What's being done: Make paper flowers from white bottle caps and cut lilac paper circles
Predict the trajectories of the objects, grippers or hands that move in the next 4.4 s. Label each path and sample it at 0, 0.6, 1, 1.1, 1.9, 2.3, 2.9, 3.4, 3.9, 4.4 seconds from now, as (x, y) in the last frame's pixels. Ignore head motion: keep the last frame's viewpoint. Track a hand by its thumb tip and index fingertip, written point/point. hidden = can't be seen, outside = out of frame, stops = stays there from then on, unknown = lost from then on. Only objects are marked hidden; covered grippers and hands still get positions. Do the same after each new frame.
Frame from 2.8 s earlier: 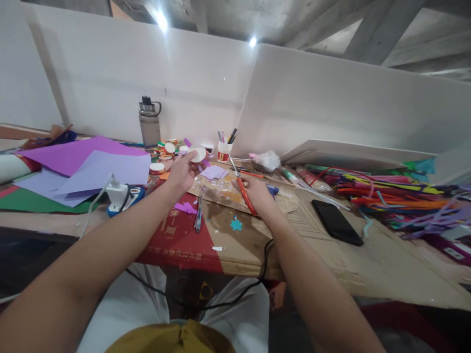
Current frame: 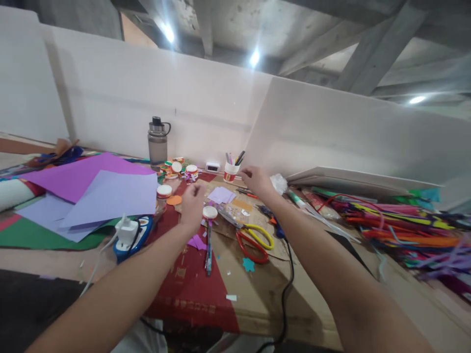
pale lilac marker: (227, 158) (227, 158) (230, 165) (231, 167) (237, 186) (243, 192) (266, 188) (255, 192) (246, 193) (249, 173)
left hand: (205, 183)/(207, 191) (247, 234)/(240, 238) (249, 237)/(240, 240) (248, 238)/(240, 241) (228, 196)/(231, 207) (233, 202)/(231, 210) (235, 207)/(233, 215) (238, 207)/(236, 214) (232, 206)/(228, 217) (230, 201)/(222, 191)
right hand: (241, 172)/(238, 176) (232, 152)/(232, 153) (227, 157)/(229, 158) (229, 155)/(230, 156) (242, 169)/(244, 176) (254, 182)/(252, 188) (279, 179)/(276, 185) (268, 184)/(264, 188) (252, 188)/(251, 193) (245, 170)/(245, 170)

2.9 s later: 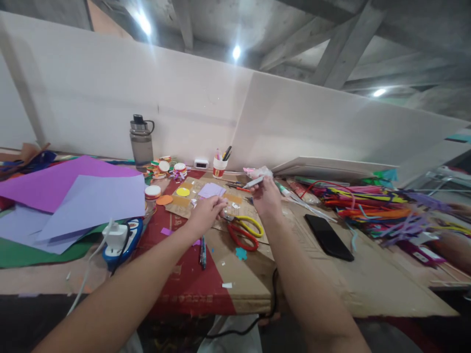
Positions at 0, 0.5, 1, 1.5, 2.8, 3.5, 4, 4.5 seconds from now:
pale lilac marker: (253, 182) (244, 187) (235, 189) (236, 169) hidden hidden hidden (209, 152)
left hand: (225, 203)/(224, 210) (229, 203)/(227, 209) (222, 202)/(220, 213) (220, 197)/(212, 189) (229, 218)/(233, 219) (230, 220)/(234, 223) (228, 223)/(234, 225) (230, 219)/(235, 222)
right hand: (264, 173)/(262, 179) (254, 178)/(251, 183) (240, 183)/(239, 188) (232, 167)/(232, 167) (211, 148)/(216, 152) (202, 167)/(200, 167) (192, 179)/(194, 174) (208, 150)/(207, 151)

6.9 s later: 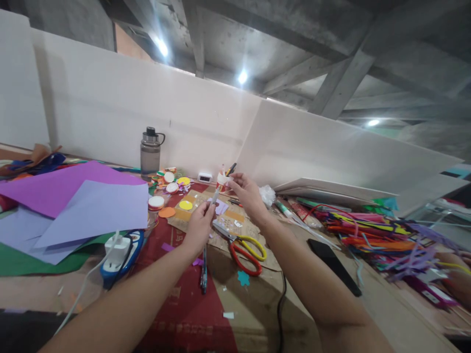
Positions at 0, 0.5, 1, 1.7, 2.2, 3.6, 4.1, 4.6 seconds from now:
pale lilac marker: hidden (217, 201) (223, 209) (239, 168) (229, 173) hidden hidden hidden
orange marker: (223, 171) (223, 171) (223, 171) (223, 171) (223, 171) (231, 198) (225, 203) (202, 196)
clear marker cap: hidden hidden hidden hidden hidden (235, 188) (227, 194) (203, 184)
right hand: (227, 181)/(228, 176) (232, 187)/(228, 188) (233, 200)/(228, 201) (238, 167)/(237, 169) (227, 172)/(228, 174) (236, 185)/(232, 196) (228, 186)/(221, 194) (171, 192)/(171, 184)

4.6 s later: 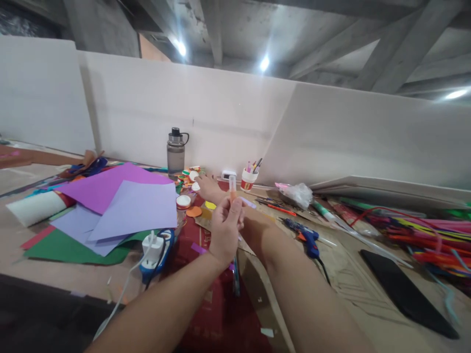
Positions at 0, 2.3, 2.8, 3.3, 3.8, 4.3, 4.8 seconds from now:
orange marker: (233, 196) (238, 200) (246, 197) (242, 197) (254, 205) (278, 204) (331, 201)
clear marker cap: (233, 182) (243, 189) (250, 186) (246, 186) (249, 195) (252, 204) (238, 199)
white bottle cap with red rim: (197, 186) (213, 180) stops
left hand: (239, 197)/(243, 207) (245, 204)/(244, 213) (250, 209)/(248, 216) (247, 207)/(249, 209) (257, 207)/(255, 215) (253, 197)/(252, 204) (249, 199)/(243, 207)

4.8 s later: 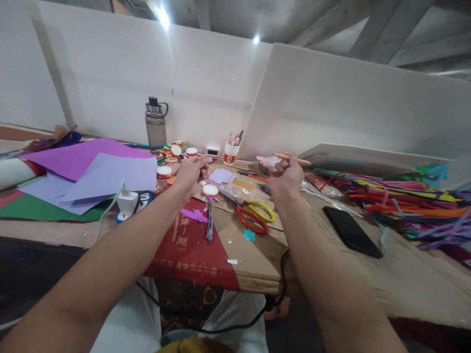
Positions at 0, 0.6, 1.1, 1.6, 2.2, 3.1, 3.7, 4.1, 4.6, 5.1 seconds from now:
white bottle cap with purple petals: (210, 190) (210, 190) (210, 190) (212, 189) (209, 185) (216, 171) (227, 169) stops
orange marker: (293, 159) (258, 161) (246, 168) (229, 180) (230, 178) (233, 176) (242, 170) (260, 155) (244, 166) (243, 167)
left hand: (218, 158)/(213, 167) (238, 225)/(240, 218) (203, 184)/(200, 188) (206, 188)/(204, 189) (200, 185)/(200, 180) (208, 167)/(204, 164) (223, 167)/(222, 169) (220, 164)/(218, 163) (223, 165)/(221, 165) (225, 166)/(225, 165)
right hand: (283, 149)/(277, 158) (256, 152)/(253, 159) (236, 166)/(235, 173) (219, 178)/(219, 179) (220, 176)/(218, 176) (224, 172)/(226, 170) (229, 170)/(232, 164) (253, 152)/(246, 153) (232, 164)/(230, 164) (231, 165)/(229, 167)

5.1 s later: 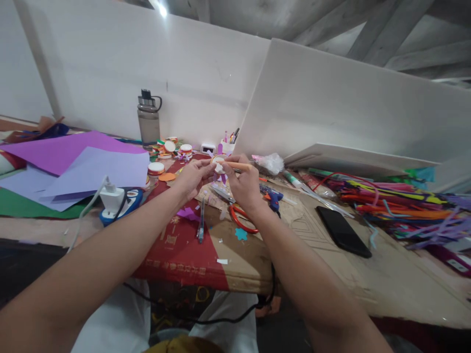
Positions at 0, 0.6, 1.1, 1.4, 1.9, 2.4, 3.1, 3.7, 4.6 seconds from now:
orange marker: (236, 165) (235, 165) (236, 163) (239, 162) (243, 161) (244, 161) (244, 161) (240, 164) (245, 161)
right hand: (224, 163)/(221, 164) (222, 163)/(222, 164) (225, 161)/(224, 164) (227, 160)/(226, 162) (231, 158)/(229, 162) (232, 158)/(231, 160) (232, 158)/(231, 162) (228, 162)/(229, 165) (230, 158)/(230, 159)

